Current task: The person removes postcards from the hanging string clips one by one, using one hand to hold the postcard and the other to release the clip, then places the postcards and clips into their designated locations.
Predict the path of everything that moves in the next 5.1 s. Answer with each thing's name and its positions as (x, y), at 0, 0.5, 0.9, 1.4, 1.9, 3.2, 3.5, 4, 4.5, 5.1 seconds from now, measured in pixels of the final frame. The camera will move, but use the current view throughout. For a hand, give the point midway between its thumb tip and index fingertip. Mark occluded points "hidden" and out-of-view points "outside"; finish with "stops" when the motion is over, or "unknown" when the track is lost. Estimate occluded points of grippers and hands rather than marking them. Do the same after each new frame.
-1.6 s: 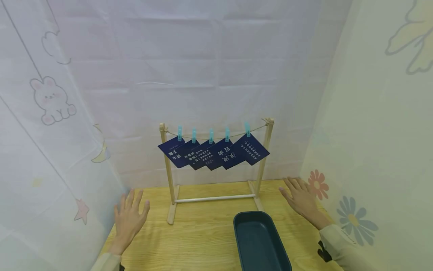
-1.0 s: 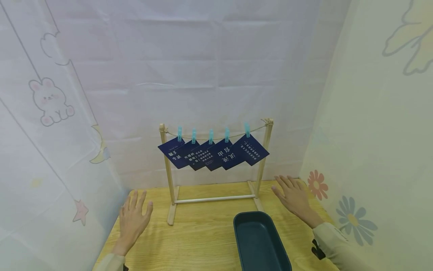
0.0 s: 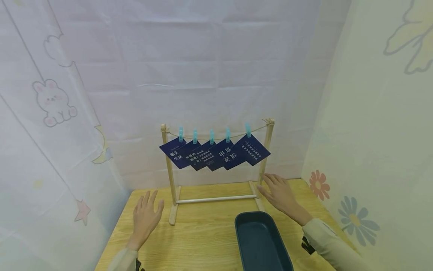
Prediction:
left hand: (163, 197) (169, 192) (170, 191) (175, 188) (178, 182) (179, 169) stops
right hand: (264, 182) (253, 179) (245, 174) (233, 166) (216, 157) (179, 131) (178, 130) (181, 130) stops

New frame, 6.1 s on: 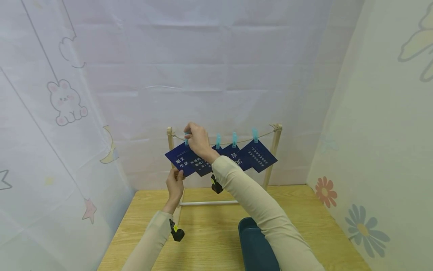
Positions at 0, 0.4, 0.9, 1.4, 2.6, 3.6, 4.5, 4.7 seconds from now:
dark blue postcard with two lines of white text: (184, 159) (184, 159) (183, 160) (183, 162) (179, 170) (179, 181) (187, 196) (189, 200)
light blue clothespin: (187, 139) (187, 139) (187, 137) (188, 137) (191, 143) (202, 161) (217, 181) (222, 186)
left hand: (186, 171) (185, 171) (183, 173) (183, 174) (178, 183) (179, 195) (185, 209) (186, 214)
right hand: (192, 135) (192, 134) (194, 132) (195, 132) (195, 142) (205, 161) (218, 182) (222, 187)

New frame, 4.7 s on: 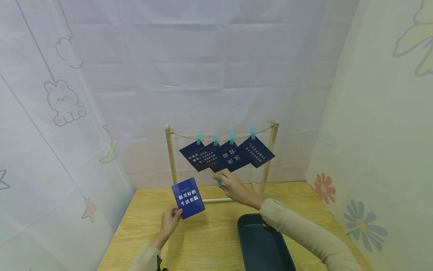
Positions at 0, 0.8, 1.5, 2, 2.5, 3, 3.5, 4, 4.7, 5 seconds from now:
dark blue postcard with two lines of white text: (188, 198) (193, 214) (197, 222) (199, 229) (200, 235) (200, 243) (200, 247) stops
light blue clothespin: (220, 183) (232, 201) (240, 210) (245, 218) (250, 225) (252, 230) stops
left hand: (185, 211) (188, 227) (190, 233) (192, 241) (193, 248) (193, 256) (193, 259) stops
right hand: (220, 184) (232, 202) (240, 213) (246, 219) (252, 225) (256, 229) stops

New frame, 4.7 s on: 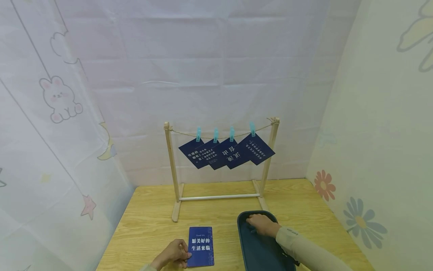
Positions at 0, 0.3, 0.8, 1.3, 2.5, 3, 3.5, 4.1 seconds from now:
left hand: (192, 257) (191, 256) (192, 257) (193, 246) (193, 218) (195, 204) (199, 192) (201, 181)
right hand: (256, 228) (256, 228) (255, 226) (258, 224) (242, 194) (234, 182) (226, 172) (215, 155)

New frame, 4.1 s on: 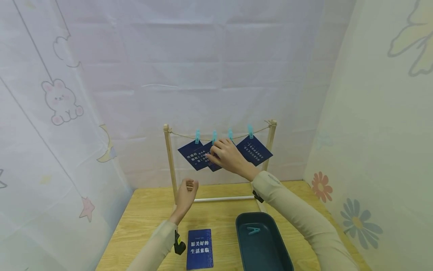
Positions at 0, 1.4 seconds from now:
left hand: (199, 182) (198, 169)
right hand: (214, 157) (200, 132)

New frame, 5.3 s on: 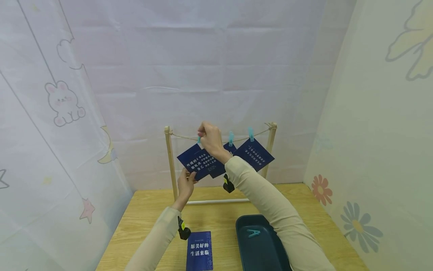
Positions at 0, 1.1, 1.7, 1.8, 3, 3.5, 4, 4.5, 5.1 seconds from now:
dark blue postcard with three lines of white text: (196, 163) (194, 167) (192, 172) (191, 172) (191, 184) (190, 188) (190, 194) (192, 206) (193, 212)
light blue clothespin: (200, 139) (201, 140) (202, 144) (202, 146) (212, 165) (217, 174) (222, 184) (229, 193) (235, 201)
left hand: (198, 172) (195, 179) (193, 183) (192, 183) (192, 195) (191, 200) (190, 206) (192, 217) (191, 223)
right hand: (205, 133) (206, 137) (206, 144) (207, 146) (216, 166) (216, 176) (220, 184) (227, 194) (234, 204)

